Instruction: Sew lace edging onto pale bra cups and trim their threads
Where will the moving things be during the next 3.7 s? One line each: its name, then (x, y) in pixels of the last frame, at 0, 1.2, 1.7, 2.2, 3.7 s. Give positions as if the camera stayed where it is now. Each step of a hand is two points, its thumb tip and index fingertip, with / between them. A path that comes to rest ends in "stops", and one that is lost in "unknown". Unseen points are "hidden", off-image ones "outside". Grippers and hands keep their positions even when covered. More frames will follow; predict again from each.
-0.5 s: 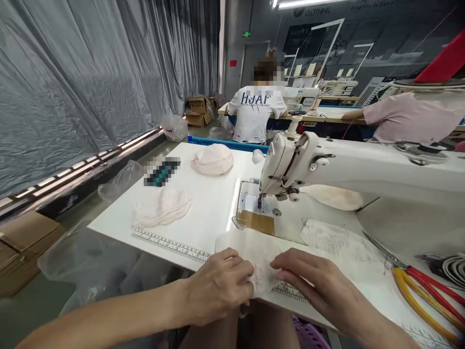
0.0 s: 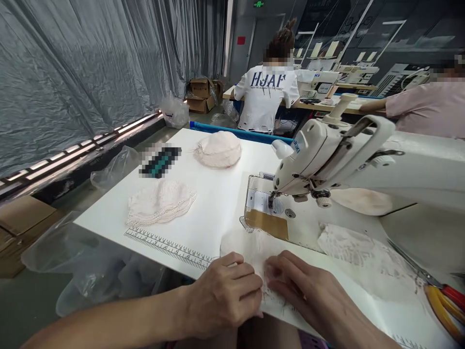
pale lace bra cup: (256, 257) (269, 266) (267, 264) stops
left hand: (268, 309)/(257, 296) (262, 282)/(253, 290) (262, 290)/(256, 289) (257, 280)/(258, 291) (258, 286)/(260, 293)

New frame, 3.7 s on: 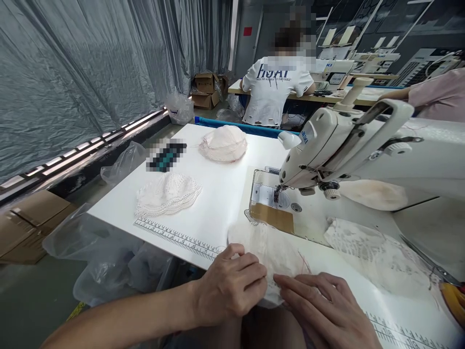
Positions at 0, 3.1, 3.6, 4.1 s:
pale lace bra cup: (270, 254) (271, 188) stops
left hand: (262, 276)/(265, 282) (287, 218)/(279, 204) (278, 208)/(275, 213) (278, 209)/(275, 211)
right hand: (295, 301)/(281, 295) (295, 215)/(285, 206) unknown

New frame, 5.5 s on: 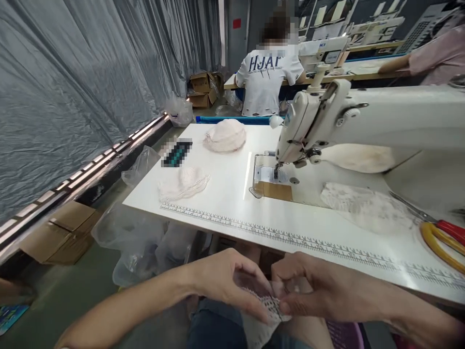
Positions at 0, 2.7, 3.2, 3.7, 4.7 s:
pale lace bra cup: (260, 312) hidden hidden outside (308, 331)

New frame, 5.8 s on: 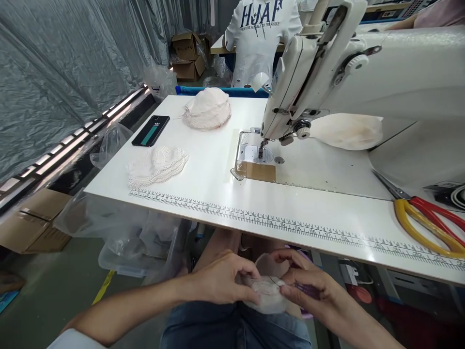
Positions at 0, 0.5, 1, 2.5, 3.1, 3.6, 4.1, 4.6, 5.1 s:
pale lace bra cup: (267, 291) (267, 297) (265, 305) (271, 308) (270, 312) (267, 308) (269, 311) (266, 309) (266, 313)
left hand: (265, 307)/(261, 289) (270, 316)/(266, 298) (265, 294)/(265, 301) (268, 311)/(268, 307) (269, 326)/(270, 313) (265, 318)/(262, 307) (274, 320)/(272, 310) (268, 315)/(264, 310) (273, 315)/(265, 310)
right hand: (279, 285)/(281, 301) (280, 301)/(279, 308) (276, 307)/(277, 319) (286, 305)/(291, 319) (280, 310)/(286, 321) (278, 313)/(282, 315) (274, 315)/(280, 319) (274, 315)/(279, 321) (273, 315)/(280, 325)

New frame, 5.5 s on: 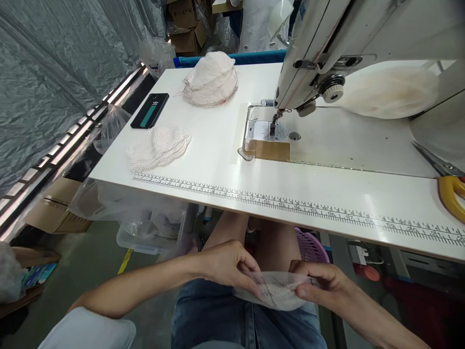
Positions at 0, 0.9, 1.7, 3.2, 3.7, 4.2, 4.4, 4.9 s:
pale lace bra cup: (276, 291) (280, 293) (273, 284) (254, 286) (146, 147) (207, 68) (211, 68) (185, 63)
left hand: (267, 301)/(265, 288) (273, 303)/(274, 291) (265, 292)/(262, 284) (253, 290)/(256, 280) (101, 167)/(163, 158) (195, 65)/(190, 57) (191, 76)/(187, 63) (170, 142)/(174, 144)
right hand: (292, 285)/(299, 299) (284, 290)/(291, 301) (279, 287)/(283, 293) (264, 277)/(270, 287) (176, 73)/(193, 91) (221, 32)/(224, 31) (231, 40)/(238, 37) (178, 127)/(186, 137)

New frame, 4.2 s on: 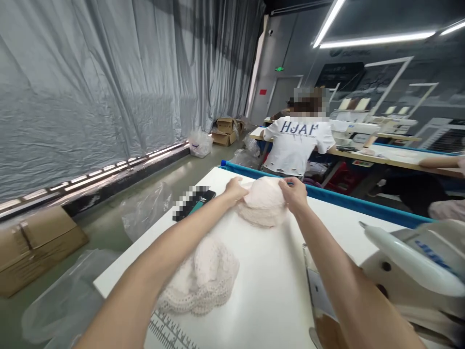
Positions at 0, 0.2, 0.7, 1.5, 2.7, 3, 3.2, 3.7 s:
pale lace bra cup: (263, 194) (268, 196) (260, 203) stops
pale scalloped lace piece: (202, 273) (202, 273) (196, 276) (196, 278) (185, 280) (193, 277) stops
left hand: (254, 189)/(248, 179) (249, 197)/(246, 184) (216, 274)/(221, 281) (206, 264)/(203, 261) (216, 298)/(208, 292) (210, 281)/(209, 285) (213, 285)/(211, 290) (208, 278)/(213, 286)
right hand: (282, 176)/(282, 174) (288, 182)/(293, 181) (238, 270)/(239, 278) (231, 265)/(229, 274) (223, 268)/(226, 283) (232, 279)/(226, 284) (227, 279)/(222, 285) (229, 276)/(220, 276)

